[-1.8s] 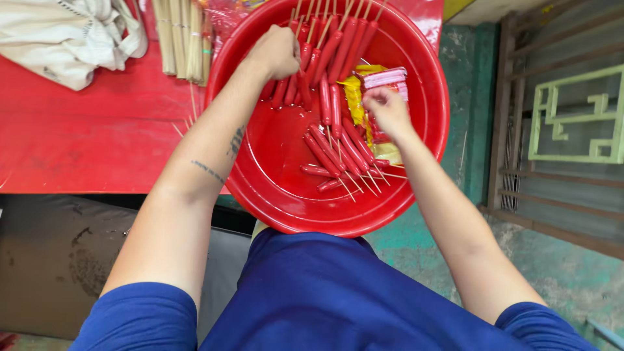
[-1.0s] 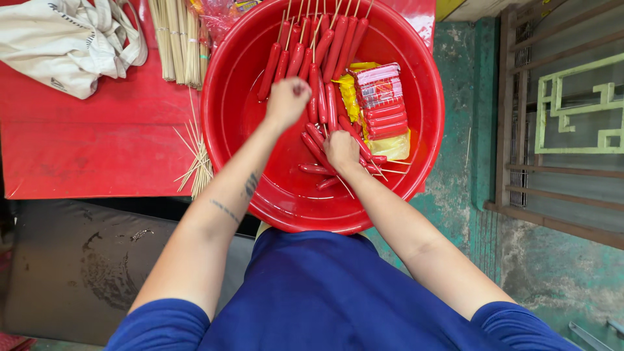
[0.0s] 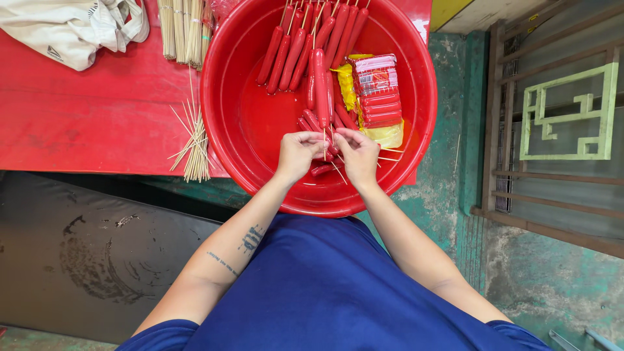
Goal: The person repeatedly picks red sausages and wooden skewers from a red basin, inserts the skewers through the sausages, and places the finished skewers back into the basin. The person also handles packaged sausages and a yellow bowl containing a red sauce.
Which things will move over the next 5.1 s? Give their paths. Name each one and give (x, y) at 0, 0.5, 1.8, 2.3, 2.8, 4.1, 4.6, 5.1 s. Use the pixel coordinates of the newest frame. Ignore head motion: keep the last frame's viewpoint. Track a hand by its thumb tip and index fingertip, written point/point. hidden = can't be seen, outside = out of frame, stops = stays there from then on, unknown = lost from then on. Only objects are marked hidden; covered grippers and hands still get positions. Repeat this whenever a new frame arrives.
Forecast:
red skewered sausage: (321, 88) (316, 88) (346, 121) (320, 132) (288, 98) (303, 89) stops
clear pink sausage wrapper: hidden hidden (359, 105) (390, 90) (362, 57) outside hidden hidden
left hand: (324, 142)/(325, 137) (323, 145)/(323, 138) (315, 167)/(317, 161) (277, 159)/(283, 156) (258, 73)/(258, 72) (293, 102)/(292, 88) (322, 130)/(321, 126) (337, 137)/(332, 133)
right hand: (336, 136)/(337, 128) (327, 131)/(328, 127) (364, 109)/(363, 110) (425, 67)/(423, 68) (363, 39)/(374, 39) outside (341, 50)/(336, 41) (350, 141)/(347, 133)

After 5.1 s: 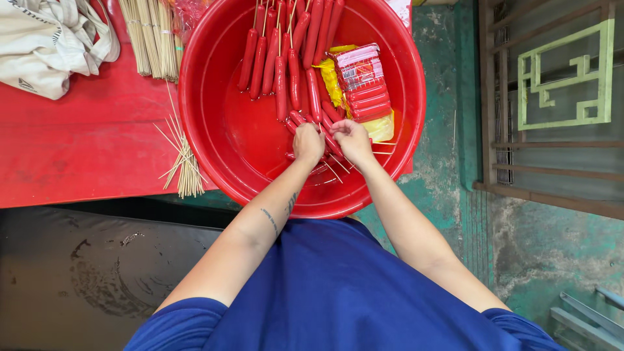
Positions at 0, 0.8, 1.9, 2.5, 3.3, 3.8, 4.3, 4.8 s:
red skewered sausage: (313, 96) (311, 104) (317, 107) (310, 85) (312, 89) (318, 82) (333, 91) (345, 99)
left hand: (323, 134)/(318, 130) (320, 155)/(320, 149) (319, 163)/(323, 153) (309, 152)/(309, 139) (313, 158)/(318, 148) (316, 152)/(322, 142) (324, 152)/(331, 146) (334, 157)/(341, 151)
right hand: (337, 136)/(333, 129) (322, 143)/(320, 138) (330, 148)/(328, 143) (317, 138)/(314, 132) (324, 136)/(325, 131) (320, 139)/(318, 130) (335, 141)/(336, 138) (347, 148)/(349, 142)

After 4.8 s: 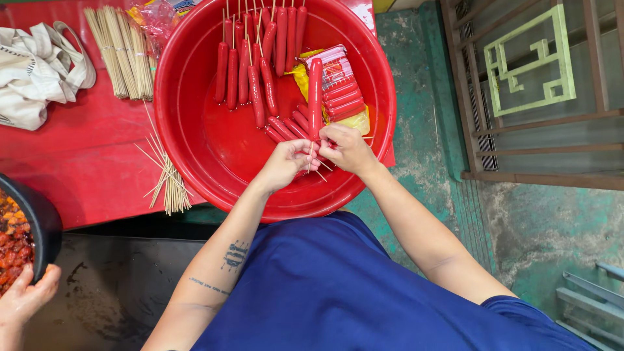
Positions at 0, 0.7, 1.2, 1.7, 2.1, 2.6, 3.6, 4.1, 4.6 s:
red skewered sausage: (315, 98) (323, 81) (329, 85) (336, 103) (318, 86) (328, 86) (303, 129) (284, 90) (283, 80)
clear pink sausage wrapper: hidden hidden hidden hidden hidden hidden (368, 71) (345, 59) (302, 31)
left hand: (312, 156)/(318, 150) (323, 143)/(328, 133) (316, 145)/(327, 134) (310, 136)/(317, 145) (308, 135)/(314, 137) (311, 135)/(319, 139) (264, 159)/(272, 159) (263, 71)/(265, 72) (270, 56)/(280, 33)
right hand: (321, 145)/(323, 139) (327, 135)/(327, 125) (331, 130)/(329, 126) (335, 139)/(331, 133) (320, 136)/(317, 128) (321, 128)/(319, 128) (415, 39)/(414, 40) (360, 40)/(360, 38) (314, 12)/(313, 13)

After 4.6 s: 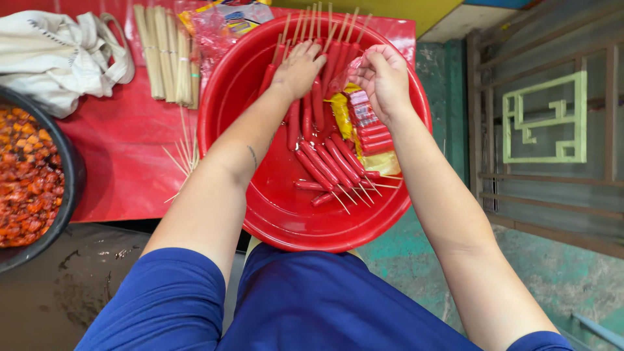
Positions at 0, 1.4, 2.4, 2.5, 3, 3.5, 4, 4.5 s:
red skewered sausage: (348, 155) (348, 155) (351, 149) (351, 145) (336, 132) (311, 130) (326, 128) (346, 138)
left hand: (309, 77)/(323, 58) (293, 160)/(293, 151) (350, 192)/(354, 190) (351, 189)/(354, 184) (342, 181)/(346, 175) (339, 176)/(339, 173) (333, 182)/(335, 176) (342, 189)/(346, 184)
right hand: (370, 53)/(369, 54) (305, 84)/(300, 88) (365, 184)/(363, 183) (360, 186)/(359, 185) (351, 189)/(344, 184) (346, 185)/(351, 174) (336, 178)/(337, 170) (351, 185)/(353, 180)

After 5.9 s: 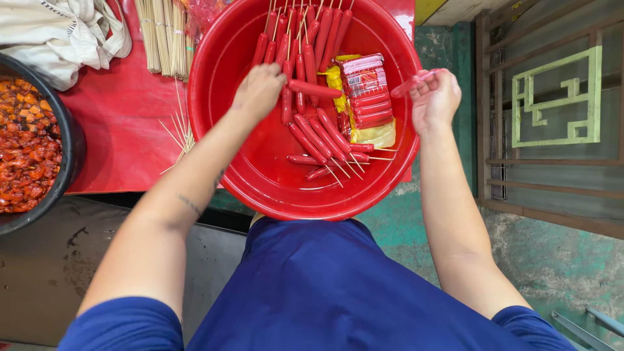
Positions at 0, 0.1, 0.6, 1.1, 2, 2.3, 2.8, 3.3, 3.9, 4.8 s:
red skewered sausage: (314, 90) (315, 81) (319, 82) (324, 79) stops
red skewered sausage: (333, 131) (333, 131) (333, 131) (333, 131) (333, 131) (333, 131) (340, 131) (339, 112) (332, 102) (356, 100)
clear pink sausage wrapper: (409, 86) (403, 82) (353, 34) outside hidden hidden hidden hidden hidden hidden
left hand: (274, 85)/(280, 83) (283, 65)/(286, 66) (311, 42)/(314, 37) (294, 125)/(292, 112) (306, 147)/(305, 145) (334, 165)/(334, 170) (342, 166)/(342, 163) (338, 151)/(341, 148) (336, 152)/(336, 148) (344, 150)/(347, 148)
right hand: (439, 71)/(437, 70) (429, 69)/(427, 68) (368, 21)/(367, 21) outside (308, 73)/(308, 67) (363, 153)/(364, 151) (355, 164)/(354, 164) (349, 157)/(346, 155) (340, 142)/(339, 136) (350, 139)/(350, 139)

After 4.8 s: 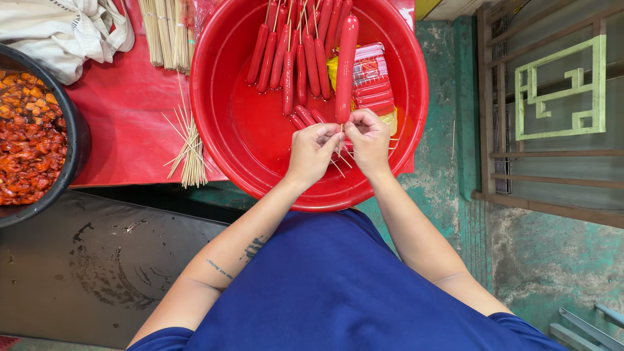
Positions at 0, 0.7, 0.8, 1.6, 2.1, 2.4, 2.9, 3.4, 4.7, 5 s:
red skewered sausage: (345, 69) (370, 103) (372, 112) (295, 87) (258, 80) (269, 79) (275, 80) stops
red skewered sausage: (327, 126) (327, 126) (327, 126) (327, 126) (327, 126) (327, 126) (327, 126) (327, 126) (320, 111) (323, 82)
clear pink sausage wrapper: hidden (385, 94) (395, 85) (412, 54) (330, 14) outside outside hidden hidden hidden
left hand: (340, 133)/(343, 131) (342, 153)/(346, 149) (339, 155)/(344, 151) (251, 100)/(258, 98) (250, 36)/(252, 37) (268, 37)/(269, 40) (273, 74)/(261, 51) (285, 112)/(274, 93) (342, 146)/(344, 145) (333, 133)/(334, 131)
right hand: (347, 123)/(347, 123) (400, 82)/(402, 85) (413, 72)/(419, 76) (430, 47)/(437, 40) (348, 0)/outside outside outside outside (347, 150)/(348, 148) (345, 135)/(342, 130)

